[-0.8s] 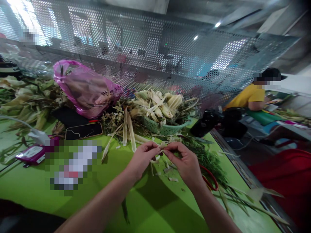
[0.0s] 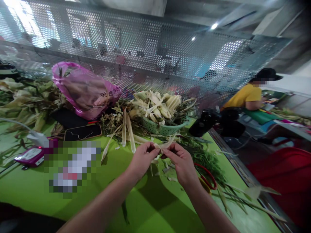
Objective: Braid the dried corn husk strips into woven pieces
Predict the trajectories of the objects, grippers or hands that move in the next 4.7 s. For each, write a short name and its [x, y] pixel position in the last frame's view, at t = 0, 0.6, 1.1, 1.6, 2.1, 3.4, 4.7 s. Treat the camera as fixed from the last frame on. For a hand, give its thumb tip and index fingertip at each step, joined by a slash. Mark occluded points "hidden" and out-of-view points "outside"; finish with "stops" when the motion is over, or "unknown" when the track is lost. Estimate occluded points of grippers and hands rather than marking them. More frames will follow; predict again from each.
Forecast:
pale dried corn husk strip: [163, 146] [161, 148] [162, 148] [167, 149] [177, 146] [151, 131] [158, 135]
left hand: [162, 149]/[160, 150] [161, 149]/[160, 151] [157, 149]/[161, 148] [164, 158]/[164, 156] [164, 154]/[165, 160] [161, 149]/[159, 148] [162, 151]/[161, 152]
right hand: [164, 149]/[165, 151] [162, 150]/[164, 151] [165, 148]/[167, 150] [177, 146]/[177, 146] [195, 141]/[194, 141] [162, 154]/[163, 155] [164, 151]/[168, 150]

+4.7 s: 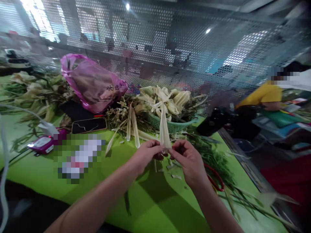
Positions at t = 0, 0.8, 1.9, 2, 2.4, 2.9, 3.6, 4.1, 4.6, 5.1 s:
pale dried corn husk strip: [164, 131] [161, 131] [162, 133] [162, 133] [161, 129] [159, 140] [165, 143] [160, 139] [161, 139] [165, 145]
yellow and red handled scissors: [209, 175] [209, 175] [209, 175] [209, 175] [209, 175] [209, 175] [194, 168] [195, 174] [198, 183] [194, 178]
left hand: [167, 147]/[166, 149] [167, 150]/[165, 151] [174, 155]/[171, 152] [175, 159]/[171, 153] [167, 144]/[168, 150] [174, 155]/[169, 164] [161, 144]/[159, 148] [159, 142]/[156, 147] [159, 143]/[154, 147] [162, 149]/[158, 152]
right hand: [170, 148]/[174, 147] [170, 152]/[169, 150] [172, 149]/[174, 151] [173, 149]/[174, 150] [173, 150]/[174, 149] [177, 147]/[178, 142] [204, 178]/[197, 165] unknown

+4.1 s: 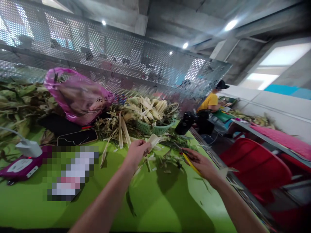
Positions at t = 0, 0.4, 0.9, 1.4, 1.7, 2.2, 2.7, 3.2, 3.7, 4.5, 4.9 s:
pale dried corn husk strip: [153, 140] [153, 141] [157, 145] [156, 146] [156, 152] [154, 142] [148, 131] [146, 133] [149, 135] [154, 135] [153, 134]
yellow and red handled scissors: [181, 164] [184, 168] [181, 165] [182, 163] [178, 164] [190, 164] stops
left hand: [152, 143]/[150, 148] [152, 144]/[148, 149] [155, 149]/[152, 153] [155, 148]/[151, 153] [155, 152]/[154, 153] [148, 140]/[145, 132] [156, 143]/[154, 143] [155, 144]/[152, 147] [157, 145]/[155, 149] [164, 153]/[160, 147] [161, 149]/[158, 147]

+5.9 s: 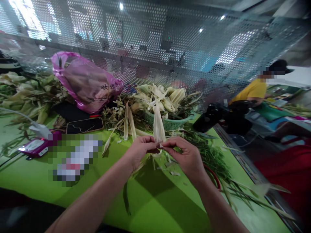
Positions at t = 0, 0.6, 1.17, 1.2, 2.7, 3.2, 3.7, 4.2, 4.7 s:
left hand: [161, 145]/[161, 144] [164, 146]/[164, 145] [166, 146]/[166, 148] [166, 146]/[166, 148] [166, 145]/[166, 147] [164, 145]/[163, 146] [164, 145]/[165, 144] [166, 146]/[167, 146] [163, 145]/[162, 145]

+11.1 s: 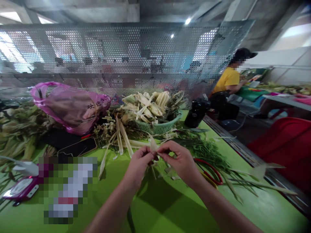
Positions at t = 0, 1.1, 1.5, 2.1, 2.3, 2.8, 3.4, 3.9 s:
pale dried corn husk strip: [154, 146] [159, 146] [158, 149] [152, 143] [151, 142] [149, 143] [152, 147] [153, 156]
yellow and red handled scissors: [202, 170] [202, 170] [202, 170] [190, 165] [194, 165] [194, 178] [180, 181] [183, 174]
left hand: [157, 152]/[156, 155] [157, 151]/[156, 151] [158, 150]/[156, 151] [151, 147]/[151, 151] [149, 147]/[149, 151] [148, 147]/[147, 150] [153, 150]/[151, 155] [155, 152]/[152, 155]
right hand: [160, 152]/[159, 151] [159, 151]/[162, 146] [159, 151]/[162, 152] [203, 173]/[191, 158] [202, 170]/[193, 153] [189, 180]/[178, 161] [173, 184]/[164, 166] [173, 175]/[169, 164]

